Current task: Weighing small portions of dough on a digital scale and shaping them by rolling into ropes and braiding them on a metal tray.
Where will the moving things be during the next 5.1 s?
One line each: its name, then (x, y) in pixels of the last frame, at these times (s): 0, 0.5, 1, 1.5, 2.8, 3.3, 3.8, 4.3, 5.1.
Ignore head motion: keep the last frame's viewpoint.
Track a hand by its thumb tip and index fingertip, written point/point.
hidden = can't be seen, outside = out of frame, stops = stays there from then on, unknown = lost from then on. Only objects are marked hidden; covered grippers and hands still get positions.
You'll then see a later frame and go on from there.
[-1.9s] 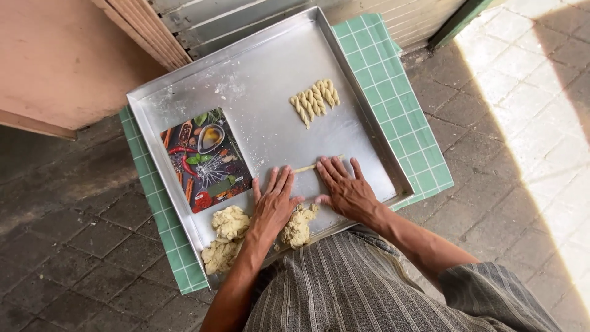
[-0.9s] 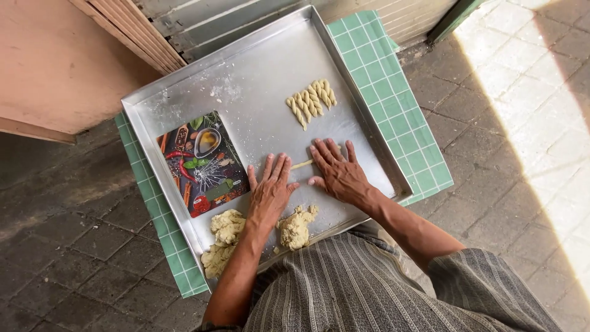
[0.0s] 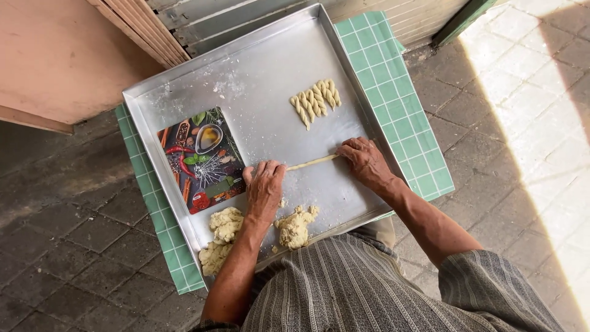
strand of pale dough: (311, 163) (306, 161) (312, 160) (310, 158) (305, 166) (311, 160) (306, 160) (295, 163) (296, 167)
left hand: (281, 173)/(283, 171) (280, 168)/(287, 161) (299, 188)/(311, 162) (281, 170)/(288, 158) (309, 169)/(308, 164) (309, 162)/(308, 160) (291, 171)/(291, 171) (289, 182)/(293, 183) (296, 183)/(290, 182)
right hand: (342, 153)/(338, 155) (328, 162)/(324, 149) (313, 189)/(318, 163) (334, 161)/(329, 153) (312, 170)/(311, 163) (320, 163)/(317, 161) (322, 169)/(318, 167) (309, 177)/(309, 177) (303, 170)/(300, 163)

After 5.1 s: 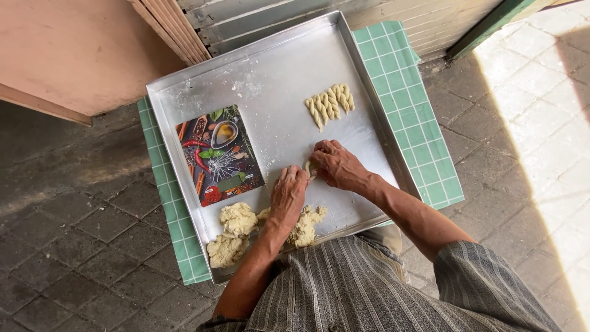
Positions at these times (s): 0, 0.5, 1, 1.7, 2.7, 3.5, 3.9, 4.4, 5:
strand of pale dough: (308, 167) (314, 170) (311, 173) (307, 179) (309, 181) (308, 186) (307, 183) (307, 193) (307, 181)
left hand: (307, 182)/(301, 181) (306, 178)/(307, 179) (303, 180)/(304, 179) (297, 178)/(299, 178) (300, 183)/(300, 180) (301, 192)/(301, 187) (297, 191)/(297, 189) (296, 192)/(295, 189) (300, 196)/(298, 193)
right hand: (315, 170)/(313, 163) (310, 184)/(307, 170) (308, 184)/(307, 173) (309, 178)/(310, 189) (312, 187)/(312, 179) (310, 180)/(311, 193) (307, 178)/(307, 175) (318, 195)/(319, 200) (310, 181)/(307, 159)

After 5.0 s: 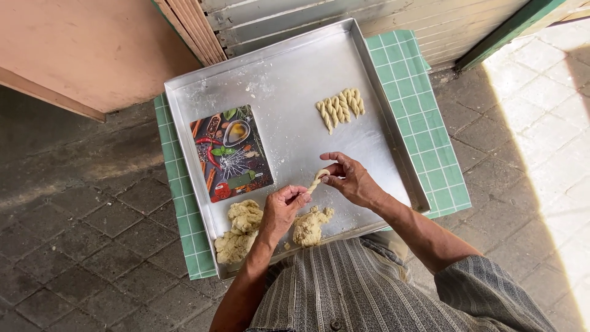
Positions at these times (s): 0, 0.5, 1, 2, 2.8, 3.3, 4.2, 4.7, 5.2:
strand of pale dough: (316, 181) (318, 183) (315, 183) (316, 165) (316, 165) (318, 164) (320, 161) (318, 124) (317, 123)
left hand: (309, 194)/(307, 192) (307, 199)/(307, 196) (307, 199)/(309, 191) (316, 178)/(313, 153) (304, 165)/(312, 155) (312, 152)/(310, 153) (312, 149)/(313, 145) (316, 110)/(318, 111) (312, 107)/(312, 109)
right hand: (319, 181)/(317, 159) (325, 178)/(320, 179) (323, 173)/(322, 175) (317, 153)/(317, 145) (319, 187)/(317, 186) (324, 181)/(329, 177) (333, 176)/(328, 176) (327, 142)/(323, 142) (326, 143)/(321, 141)

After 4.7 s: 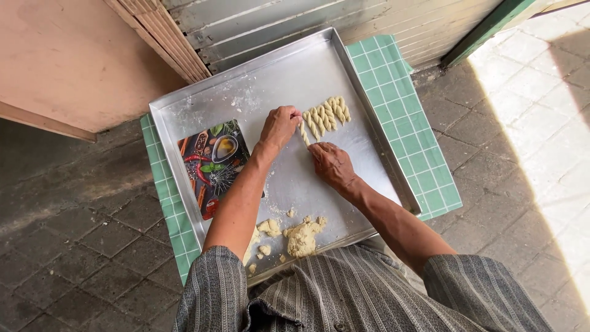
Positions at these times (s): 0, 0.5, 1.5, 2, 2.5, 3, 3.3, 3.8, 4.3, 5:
left hand: (301, 120)/(303, 121) (297, 117)/(298, 118) (289, 119)/(296, 117) (298, 117)/(297, 116) (298, 116)/(295, 117) (298, 115)/(297, 117) (298, 114)/(298, 115) (297, 112)/(297, 110) stops
right hand: (313, 151)/(310, 152) (313, 152)/(308, 151) (310, 156)/(307, 147) (309, 156)/(307, 147) (312, 158)/(309, 146) (311, 161)/(309, 148) (310, 163)/(308, 149) (310, 163)/(309, 150) (307, 168)/(304, 146) (298, 168)/(308, 147)

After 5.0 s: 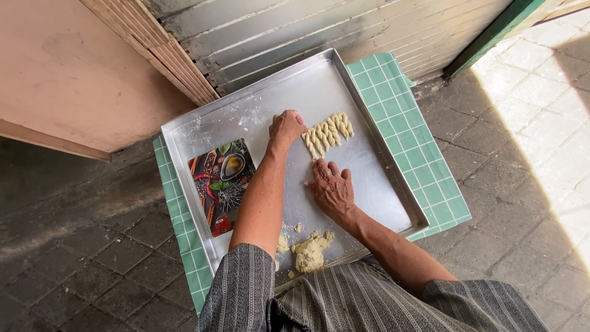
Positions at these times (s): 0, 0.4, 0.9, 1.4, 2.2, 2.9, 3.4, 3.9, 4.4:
left hand: (304, 130)/(303, 126) (304, 130)/(302, 125) (304, 129)/(302, 125) (301, 129)/(304, 126) (303, 130)/(306, 133) (302, 128)/(305, 128) (301, 127)/(305, 128) (292, 140)/(295, 142) (299, 161)/(312, 156)

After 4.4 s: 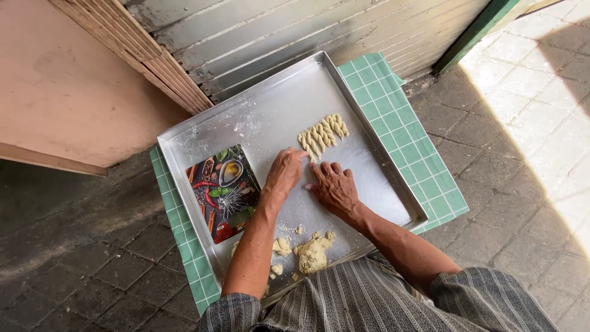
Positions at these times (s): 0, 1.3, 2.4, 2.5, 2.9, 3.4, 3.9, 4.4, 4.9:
left hand: (296, 164)/(308, 157) (305, 180)/(312, 162) (306, 178)/(312, 162) (306, 180)/(312, 162) (307, 180)/(310, 163) (299, 182)/(307, 169) stops
right hand: (309, 186)/(311, 164) (317, 187)/(318, 165) (318, 179)/(319, 162) (318, 179)/(318, 162) (315, 179)/(315, 165) (314, 166)/(320, 163) (313, 163)/(318, 164) stops

